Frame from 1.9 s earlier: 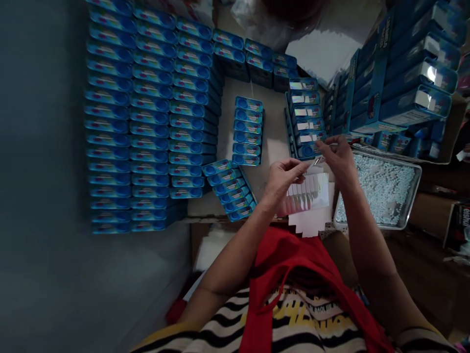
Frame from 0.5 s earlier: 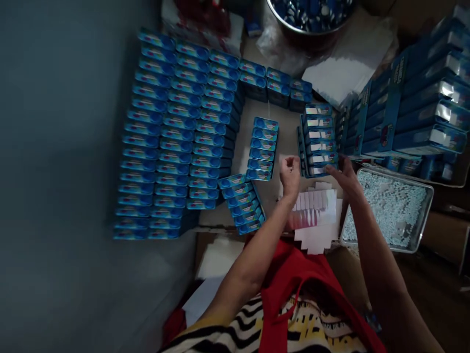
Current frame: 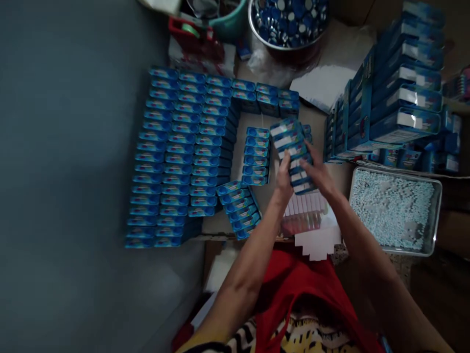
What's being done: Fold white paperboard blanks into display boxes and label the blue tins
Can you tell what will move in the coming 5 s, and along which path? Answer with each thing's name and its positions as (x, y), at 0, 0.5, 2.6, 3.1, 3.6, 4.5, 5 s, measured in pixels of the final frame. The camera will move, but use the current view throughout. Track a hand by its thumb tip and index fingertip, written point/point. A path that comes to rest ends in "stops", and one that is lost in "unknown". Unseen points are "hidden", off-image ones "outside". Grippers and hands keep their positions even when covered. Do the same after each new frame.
bundle of blue boxes: (293, 157) (319, 224) (316, 138) stops
holographic sticker sheet: (302, 213) (302, 213) (302, 213) (308, 215) (303, 214) (313, 214) (311, 219)
left hand: (282, 154)/(291, 153) (319, 219)/(305, 202) (295, 189)/(284, 182) (289, 212)/(285, 206) (309, 157)/(314, 153) (316, 207)/(318, 197) (316, 205)/(316, 203)
right hand: (294, 169)/(297, 147) (323, 231)/(328, 204) (321, 183)/(326, 174) (322, 199)/(324, 188) unknown

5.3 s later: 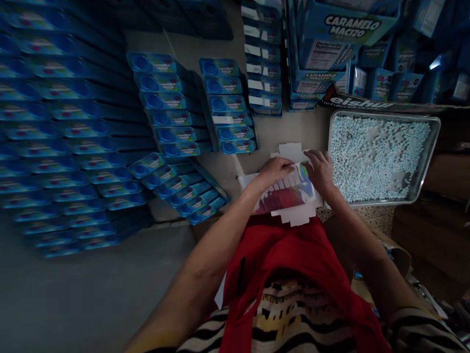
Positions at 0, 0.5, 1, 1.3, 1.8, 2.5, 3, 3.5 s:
bundle of blue boxes: (228, 106) (228, 106) (228, 106) (228, 106) (228, 106) (228, 106) (245, 140) (246, 147)
holographic sticker sheet: (280, 190) (274, 192) (274, 194) (277, 196) (277, 194) (269, 192) stops
holographic sticker strip: hidden hidden hidden hidden hidden (262, 148) (258, 139) (219, 141)
left hand: (293, 169)/(294, 170) (289, 168)/(290, 170) (289, 168)/(291, 169) (291, 170)/(292, 171) (288, 169)/(291, 170) (222, 113)/(218, 105) (246, 101)/(244, 92) (196, 108)/(210, 103)
right hand: (303, 161)/(301, 155) (300, 178)/(293, 171) (296, 173)/(292, 164) (299, 175)/(295, 166) (298, 175)/(295, 170) (277, 153)/(278, 157) (268, 144)/(279, 149) (225, 139)/(245, 144)

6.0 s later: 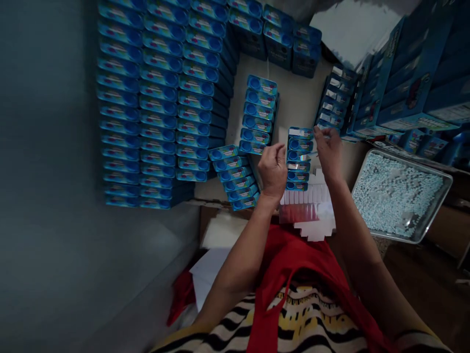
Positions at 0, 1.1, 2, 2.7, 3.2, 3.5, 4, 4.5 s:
holographic sticker sheet: (303, 205) (303, 205) (303, 205) (308, 204) (303, 204) (304, 206) (312, 211) (334, 211)
left hand: (285, 147)/(286, 145) (284, 140)/(281, 145) (286, 145)/(281, 137) (287, 208)/(282, 202) (279, 205)/(272, 199) (280, 207)/(268, 199) (294, 217)/(290, 206) (313, 218)/(307, 206)
right hand: (316, 125)/(318, 137) (305, 144)/(313, 136) (309, 147)/(314, 141) (333, 195)/(340, 187) (329, 204)/(331, 206) (331, 205)/(337, 199) (335, 218)/(332, 206) (362, 215)/(359, 210)

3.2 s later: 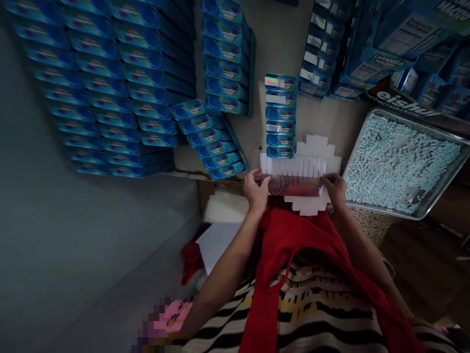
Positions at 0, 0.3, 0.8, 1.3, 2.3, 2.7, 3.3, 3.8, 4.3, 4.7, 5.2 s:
holographic sticker sheet: (293, 176) (293, 178) (300, 182) (318, 177) (320, 190) (316, 189) (341, 193) (349, 182) (345, 183) (349, 175) (348, 178)
left hand: (268, 178)/(260, 171) (268, 179)/(255, 170) (281, 189)/(277, 177) (296, 187)/(291, 174) (314, 170)/(311, 171) (299, 166)/(294, 164) (314, 166)/(306, 166) (327, 159)/(324, 162) (323, 160)/(319, 162) (324, 152)/(321, 153) (260, 138)/(268, 147)
right hand: (322, 177)/(325, 179) (323, 177)/(332, 172) (326, 190)/(324, 178) (356, 184)/(353, 179) (338, 172)/(339, 177) (346, 177)/(346, 172) (372, 169)/(369, 169) (327, 161)/(325, 151) (322, 170)/(316, 164) (329, 190)/(329, 193) (276, 145)/(286, 153)

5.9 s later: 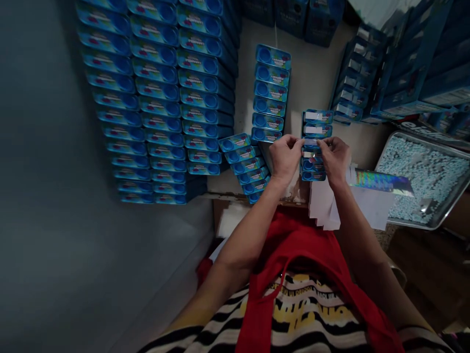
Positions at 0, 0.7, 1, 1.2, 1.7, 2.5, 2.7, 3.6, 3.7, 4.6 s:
holographic sticker strip: (316, 160) (318, 164) (320, 166) (317, 171) (307, 165) hidden hidden hidden hidden hidden
left hand: (303, 139)/(303, 143) (300, 146)/(294, 146) (306, 163)/(305, 167) (312, 170)/(306, 173) (300, 162)/(296, 167) (305, 170)/(302, 170) (354, 180)/(358, 167) (345, 174)/(344, 178) (344, 174)/(343, 178) (345, 179)/(344, 180)

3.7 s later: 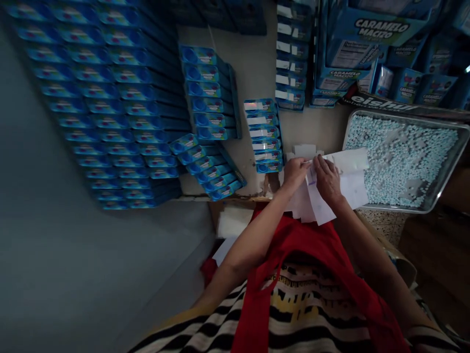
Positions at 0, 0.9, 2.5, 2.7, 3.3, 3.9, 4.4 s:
holographic sticker strip: hidden hidden (272, 184) (271, 183) (269, 182) (267, 179) (191, 144)
left hand: (309, 163)/(310, 167) (308, 168)/(309, 169) (248, 167)/(249, 170) (248, 165)/(249, 169) (249, 165)/(248, 169) (257, 158)/(252, 163) (166, 140)/(201, 143)
right hand: (319, 172)/(312, 158) (319, 179)/(318, 178) (270, 164)/(273, 168) (270, 163)/(273, 167) (267, 164)/(270, 168) (256, 158)/(275, 159) (183, 114)/(213, 124)

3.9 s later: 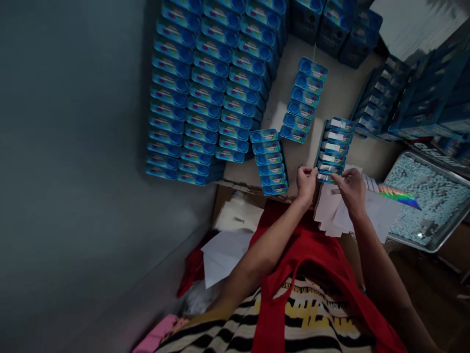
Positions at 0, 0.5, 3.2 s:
bundle of blue boxes: (334, 150) (334, 150) (394, 92)
holographic sticker strip: (336, 191) (309, 150) (322, 70)
left hand: (318, 169)/(311, 172) (298, 142)/(300, 147) unknown
right hand: (332, 171)/(342, 176) (321, 128)/(325, 138) (414, 91)/(409, 83)

